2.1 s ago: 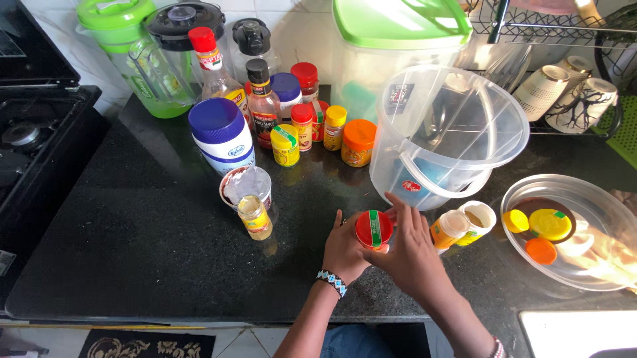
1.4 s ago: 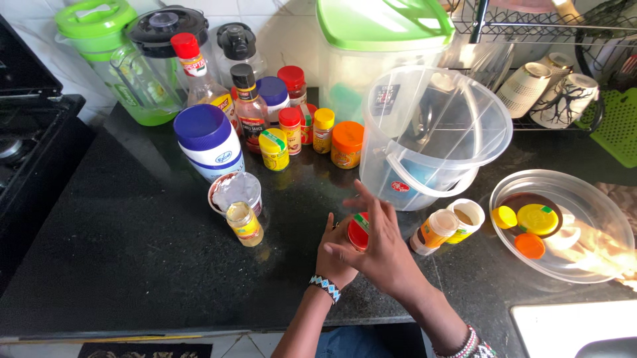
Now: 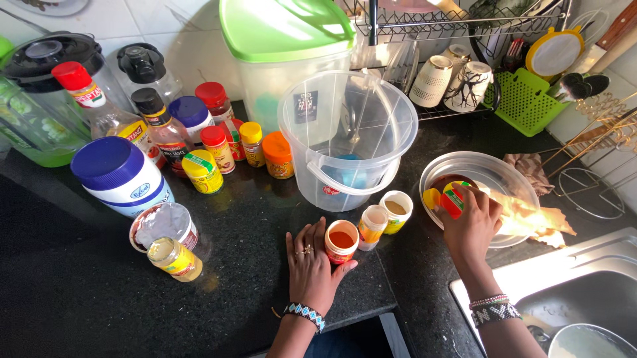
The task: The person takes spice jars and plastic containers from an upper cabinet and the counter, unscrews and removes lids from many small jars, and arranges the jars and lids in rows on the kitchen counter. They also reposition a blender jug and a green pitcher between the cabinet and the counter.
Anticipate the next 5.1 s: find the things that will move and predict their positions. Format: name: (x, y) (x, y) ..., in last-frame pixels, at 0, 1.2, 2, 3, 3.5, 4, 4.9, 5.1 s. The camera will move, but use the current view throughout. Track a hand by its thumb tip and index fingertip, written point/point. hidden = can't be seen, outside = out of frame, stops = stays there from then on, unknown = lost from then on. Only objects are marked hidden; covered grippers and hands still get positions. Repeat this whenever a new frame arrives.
red spice jar: (340, 246) (355, 219) stops
wide yellow spice jar: (207, 179) (207, 179) (207, 179) (269, 237) (280, 236) (292, 251) (288, 248) (291, 245)
yellow lid with green strip: (199, 163) (199, 163) (199, 163) (264, 225) (277, 225) (288, 241) (275, 234) (286, 233)
left hand: (359, 264)/(321, 220) (341, 264)/(341, 245) (251, 232)/(258, 207) (288, 236)/(266, 227) (290, 234)/(278, 222) (311, 260)/(299, 237) (311, 249)/(293, 223) (313, 253)/(297, 228)
right hand: (436, 212)/(460, 184) (378, 262)/(392, 248) (235, 185)/(227, 159) (247, 240)/(256, 203) (258, 240)/(269, 218) (278, 266)/(271, 231) (258, 244)/(259, 197) (281, 259)/(274, 208)

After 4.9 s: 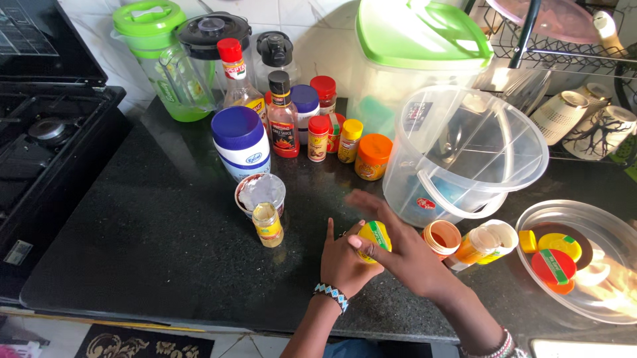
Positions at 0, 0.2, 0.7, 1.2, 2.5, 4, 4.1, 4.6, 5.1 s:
wide yellow spice jar: (369, 254) (372, 252) (392, 254) (408, 250) (417, 244) stops
yellow lid with green strip: (375, 238) (378, 240) (409, 243) (620, 277) (609, 299) stops
orange spice jar: (370, 165) (370, 165) (370, 165) (370, 165) hidden (355, 239) (355, 242) (354, 243) (378, 219)
large orange lid: (375, 147) (375, 147) (375, 147) (375, 147) hidden (358, 223) (356, 229) (357, 227) (465, 260)
left hand: (388, 261)/(375, 231) (389, 266)/(377, 237) (407, 263)/(381, 227) (414, 269)/(382, 235) (342, 206)/(356, 179) (386, 258)/(367, 217) (387, 256)/(367, 218) (384, 261)/(363, 225) (395, 239)/(352, 205)
right hand: (356, 243)/(363, 199) (367, 262)/(369, 212) (392, 263)/(415, 222) (587, 274)/outside (357, 161)/(380, 130) (336, 235)/(345, 206) (334, 229)/(334, 205) (341, 236)/(348, 196) (491, 256)/(480, 226)

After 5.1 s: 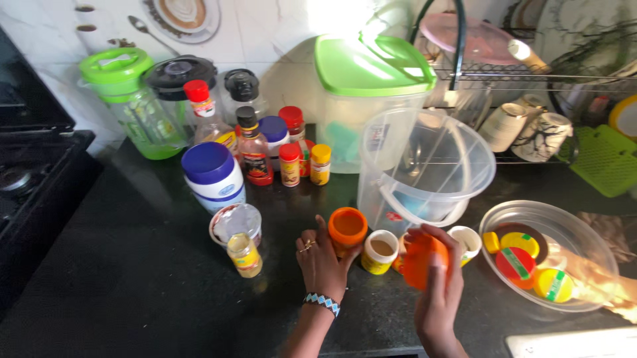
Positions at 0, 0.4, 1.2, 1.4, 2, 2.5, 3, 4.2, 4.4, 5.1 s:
large orange lid: (422, 261) (506, 270) (546, 280) stops
small open jar with yellow label: (244, 256) (244, 256) (244, 256) (244, 256) (244, 256) (244, 256) (244, 256) (166, 269) (158, 264) (144, 248)
foil-topped cup: (235, 225) (235, 225) (235, 225) (235, 225) (235, 225) (235, 225) (235, 225) (181, 235) (163, 233) (141, 222)
white glucose tub with blue lid: (214, 177) (214, 177) (214, 177) (214, 177) (214, 177) (214, 177) (214, 177) (203, 184) (190, 184) (179, 176)
left hand: (359, 248)/(317, 219) (378, 264)/(373, 232) (359, 261)/(347, 237) (358, 255)/(326, 222) (356, 245)/(326, 215) (351, 243)/(328, 215) (323, 263)/(318, 238) (196, 260)/(125, 275) (187, 256)/(118, 274) (174, 261)/(102, 270)
right hand: (433, 253)/(425, 226) (531, 270)/(532, 249) (471, 306)/(470, 296) (419, 311)/(414, 310) (410, 306)/(404, 305) (404, 301)/(398, 300) (388, 320)/(384, 320) (220, 250)/(239, 202) (212, 252)/(218, 206) (217, 252)/(217, 222)

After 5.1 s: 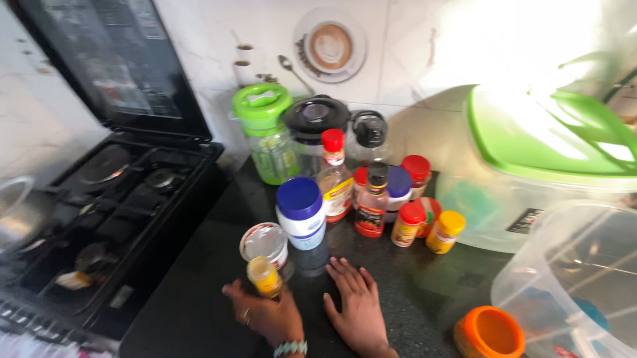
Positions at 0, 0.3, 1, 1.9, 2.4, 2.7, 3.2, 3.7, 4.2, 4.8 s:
chili sauce bottle: (371, 208) (371, 208) (360, 226) (451, 335) (446, 328) (446, 326) (433, 311) (469, 259) (504, 283) (504, 283)
black bottle cap: (377, 173) (377, 173) (365, 227) (476, 292) (484, 322) (476, 308) (525, 293) (619, 308) outside outside
left hand: (284, 290)/(228, 286) (322, 320)/(318, 302) (370, 286)/(331, 239) outside/(460, 323) outside/(458, 314) outside/(457, 318) (464, 337)/(430, 290) (458, 284)/(444, 252) (533, 316)/(514, 268) outside
right hand: (326, 296)/(331, 263) (354, 272)/(361, 245) (351, 234)/(363, 212) (439, 299)/(450, 284) (472, 355)/(455, 313) (474, 343)/(480, 302) (537, 331)/(513, 266) (635, 349)/outside outside outside

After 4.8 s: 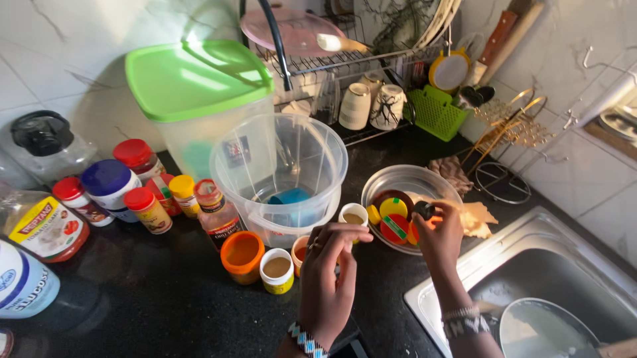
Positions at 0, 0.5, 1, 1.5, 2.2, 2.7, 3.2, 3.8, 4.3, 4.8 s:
black bottle cap: (424, 210) (421, 198) hidden hidden hidden hidden (424, 194) stops
slim spice shaker with cream label: (153, 217) (153, 217) (153, 217) (153, 217) (149, 216) (170, 292) (218, 291) (216, 295) (196, 292) (275, 270)
small red shaker cap: (139, 198) (139, 198) (139, 198) (139, 198) (133, 198) (155, 273) (177, 278) (179, 281) (182, 279) (276, 251)
left hand: (346, 250)/(363, 239) (356, 244)/(371, 237) (316, 228)/(339, 225) (51, 298)/(66, 248) (157, 327)/(142, 303) (158, 325)/(138, 300) (171, 282)/(187, 261) (212, 262)/(197, 263) (217, 286)/(159, 255) (296, 273)/(273, 235)
right hand: (414, 215)/(435, 206) (414, 202)/(434, 192) (382, 219)/(400, 186) (148, 328)/(123, 286) (138, 222)/(127, 189) (162, 296)/(152, 239) (214, 326)/(220, 267) (198, 316)/(211, 275) (218, 320)/(210, 284) (274, 264)/(282, 237)

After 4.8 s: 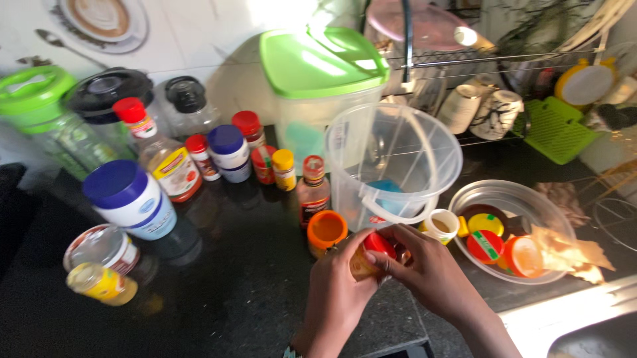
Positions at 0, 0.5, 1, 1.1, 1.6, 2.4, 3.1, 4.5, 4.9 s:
slim spice shaker with cream label: (363, 264) (462, 300) (494, 300) (493, 296) (399, 276) (279, 227) (290, 224) stops
small red shaker cap: (378, 246) (499, 292) (589, 243) (585, 246) (575, 243) hidden hidden hidden hidden
slim yellow spice shaker: (286, 176) (286, 176) (286, 176) (286, 176) (286, 176) (286, 176) (245, 199) (325, 275) (326, 275)
small yellow shaker cap: (283, 158) (283, 158) (283, 158) (283, 158) (283, 158) (283, 158) (249, 183) (320, 263) (323, 261)
left hand: (388, 272)/(372, 229) (483, 325)/(449, 275) (516, 325)/(483, 281) (515, 318)/(481, 274) (414, 288)/(388, 247) (298, 229)/(283, 211) (291, 247)/(270, 228) (339, 275)/(323, 257) (339, 274)/(322, 253)
right hand: (369, 257)/(376, 234) (492, 312)/(476, 269) (560, 243)/(588, 235) (562, 233)/(591, 223) (418, 275)/(410, 252) (270, 209)/(274, 175) (249, 196)/(250, 177) (325, 293)/(296, 260) (309, 274)/(308, 245)

